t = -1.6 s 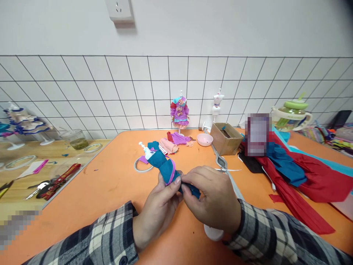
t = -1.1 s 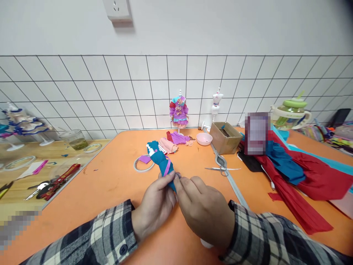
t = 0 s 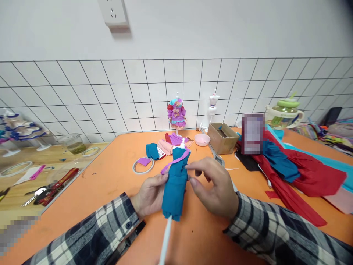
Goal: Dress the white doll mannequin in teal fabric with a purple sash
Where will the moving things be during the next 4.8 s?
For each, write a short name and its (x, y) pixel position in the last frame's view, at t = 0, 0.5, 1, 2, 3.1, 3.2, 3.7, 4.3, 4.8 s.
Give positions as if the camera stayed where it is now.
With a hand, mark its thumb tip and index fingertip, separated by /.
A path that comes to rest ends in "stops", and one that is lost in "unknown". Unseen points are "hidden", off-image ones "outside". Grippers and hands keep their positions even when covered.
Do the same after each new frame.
white doll mannequin in teal dress: (175, 185) (180, 182) (181, 173) (179, 186) (156, 179) (156, 181) (160, 188) (160, 186) (167, 189)
purple fabric sash strip: (175, 161) (180, 162) (185, 158) (179, 167) (169, 143) (170, 146) (185, 171) (184, 171) (182, 160)
left hand: (169, 175)/(181, 172) (173, 176)/(183, 168) (167, 160)/(176, 157) (168, 170)/(166, 170) (162, 163)/(167, 161) (162, 164)/(169, 162) (165, 167)/(174, 167) (168, 168)/(174, 169) (177, 177)/(181, 173)
right hand: (191, 181)/(186, 169) (181, 182)/(183, 154) (184, 177)/(187, 147) (186, 194)/(182, 149) (202, 159)/(202, 143) (199, 162)/(198, 146) (192, 169)/(188, 167) (190, 176)/(185, 170) (195, 179)/(185, 181)

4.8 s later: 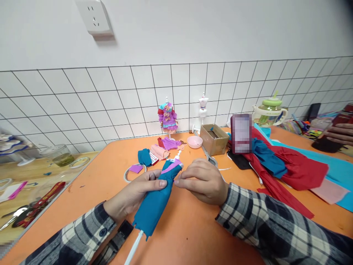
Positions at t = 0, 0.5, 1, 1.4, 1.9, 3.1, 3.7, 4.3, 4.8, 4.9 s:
white doll mannequin in teal dress: (158, 197) (156, 209) (156, 215) (160, 218) (170, 167) (163, 168) (171, 175) (173, 175) (165, 174) (166, 174)
purple fabric sash strip: (172, 166) (168, 185) (170, 186) (176, 198) (188, 165) (174, 182) (177, 194) (176, 196) (168, 187) (168, 189)
left hand: (167, 184)/(172, 179) (175, 200)/(171, 193) (176, 201)/(169, 195) (178, 218)/(174, 205) (130, 149)/(137, 151) (172, 176)/(173, 172) (178, 183)/(178, 177) (178, 184)/(174, 168) (172, 175)/(168, 171) (172, 176)/(169, 171)
right hand: (185, 185)/(175, 187) (175, 190)/(172, 194) (179, 187)/(176, 189) (181, 203)/(169, 168) (188, 170)/(184, 160) (177, 173)/(175, 173) (175, 185)/(178, 181) (177, 184)/(182, 172) (177, 189)/(175, 184) (175, 197)/(173, 193)

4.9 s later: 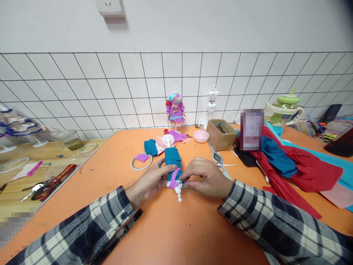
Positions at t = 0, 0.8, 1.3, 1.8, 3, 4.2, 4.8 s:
white doll mannequin in teal dress: (173, 163) (177, 168) (174, 166) (186, 177) stops
purple fabric sash strip: (174, 177) (180, 181) (180, 174) (190, 166) (179, 175) (169, 181) (169, 173)
left hand: (178, 166)/(175, 162) (184, 174)/(181, 171) (180, 168)/(180, 167) (174, 167)/(169, 154) (177, 168)/(184, 171) (153, 184)/(142, 190) (152, 180)/(142, 188)
right hand: (182, 186)/(179, 182) (183, 194)/(183, 192) (183, 187)/(178, 186) (189, 160)/(187, 162) (188, 172)/(186, 171) (196, 179)/(197, 182) (196, 168)/(196, 171)

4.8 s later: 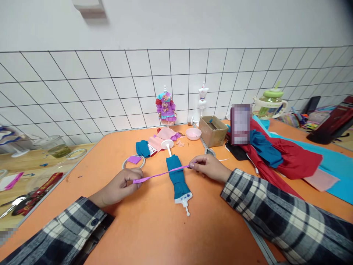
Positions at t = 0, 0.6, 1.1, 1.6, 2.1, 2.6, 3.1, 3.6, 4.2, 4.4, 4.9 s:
white doll mannequin in teal dress: (178, 177) (178, 177) (178, 177) (178, 177) (178, 177) (178, 177) (178, 177) (179, 174) (174, 169) (172, 168) (178, 168)
purple fabric sash strip: (162, 174) (171, 166) (175, 174) (176, 176) (180, 187) (182, 188) (182, 191) (184, 189) (175, 175) (173, 175) (166, 199)
left hand: (144, 183)/(134, 191) (150, 180)/(154, 184) (158, 186)/(161, 173) (167, 184)/(166, 166) (175, 182)/(181, 194) (178, 190)/(174, 200) (178, 192)/(171, 203) (178, 193)/(173, 203) (167, 180)/(171, 191) (163, 181)/(168, 192) (169, 170)/(171, 185)
right hand: (188, 166)/(189, 169) (197, 152)/(196, 157) (190, 164)/(190, 167) (193, 161)/(193, 165) (188, 177)/(189, 181) (184, 182)/(186, 183) (185, 188)/(187, 185) (187, 190)/(188, 184) (186, 174)/(178, 176) (183, 178)/(181, 177) (190, 179)/(178, 172)

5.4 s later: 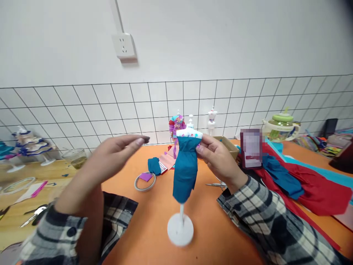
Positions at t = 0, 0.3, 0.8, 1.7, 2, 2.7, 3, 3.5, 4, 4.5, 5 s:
white doll mannequin in teal dress: (186, 166) (181, 172) (172, 176) (171, 176) (173, 178) (175, 197) (174, 196) (172, 197) (175, 191) (191, 178) (193, 169)
purple fabric sash strip: (199, 147) (193, 155) (187, 179) (175, 166) (178, 167) (203, 181) (193, 173) (191, 180) (193, 175) (208, 170) (183, 188)
left hand: (147, 141)/(150, 141) (170, 158)/(176, 138) (171, 160)/(174, 145) (169, 164)/(166, 146) (168, 166)/(171, 153) (179, 179)/(186, 172) (178, 180)/(185, 180) (177, 180)/(184, 180) (176, 177)/(177, 174) (193, 164)/(188, 163) (189, 177)/(191, 180)
right hand: (195, 147)/(187, 137) (189, 155)/(181, 143) (180, 166)/(176, 150) (180, 165)/(178, 169) (183, 168)/(180, 167) (189, 157)/(187, 161) (195, 174)/(195, 177) (196, 179)/(193, 179) (194, 175)/(193, 173) (207, 161)/(207, 158) (193, 184)/(187, 179)

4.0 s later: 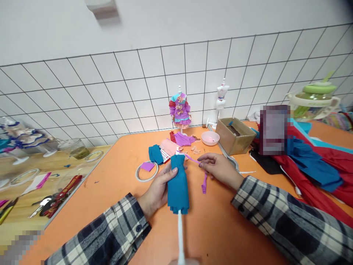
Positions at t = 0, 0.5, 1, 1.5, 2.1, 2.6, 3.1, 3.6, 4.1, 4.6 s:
white doll mannequin in teal dress: (178, 184) (197, 167) (198, 159) (198, 161) (205, 134) (206, 130) (209, 130) stops
purple fabric sash strip: (199, 163) (217, 159) (188, 181) (192, 190) (195, 174) (195, 181) (198, 185) (198, 185) (189, 192) (197, 188)
left hand: (179, 168)/(180, 163) (198, 152)/(192, 151) (195, 169)/(197, 171) (188, 192)/(189, 185) (188, 187)/(189, 188) (191, 189)/(193, 182) (189, 193)/(193, 192) (189, 195)/(194, 188) (191, 194)/(188, 175) (191, 205)/(194, 188)
right hand: (200, 164)/(198, 161) (217, 148)/(216, 144) (199, 176)/(192, 170) (197, 175)/(208, 182) (200, 154)/(202, 157) (202, 150)/(204, 152) (254, 137)/(252, 128) (278, 134)/(281, 124) (198, 179)/(198, 194) (204, 174)/(201, 174)

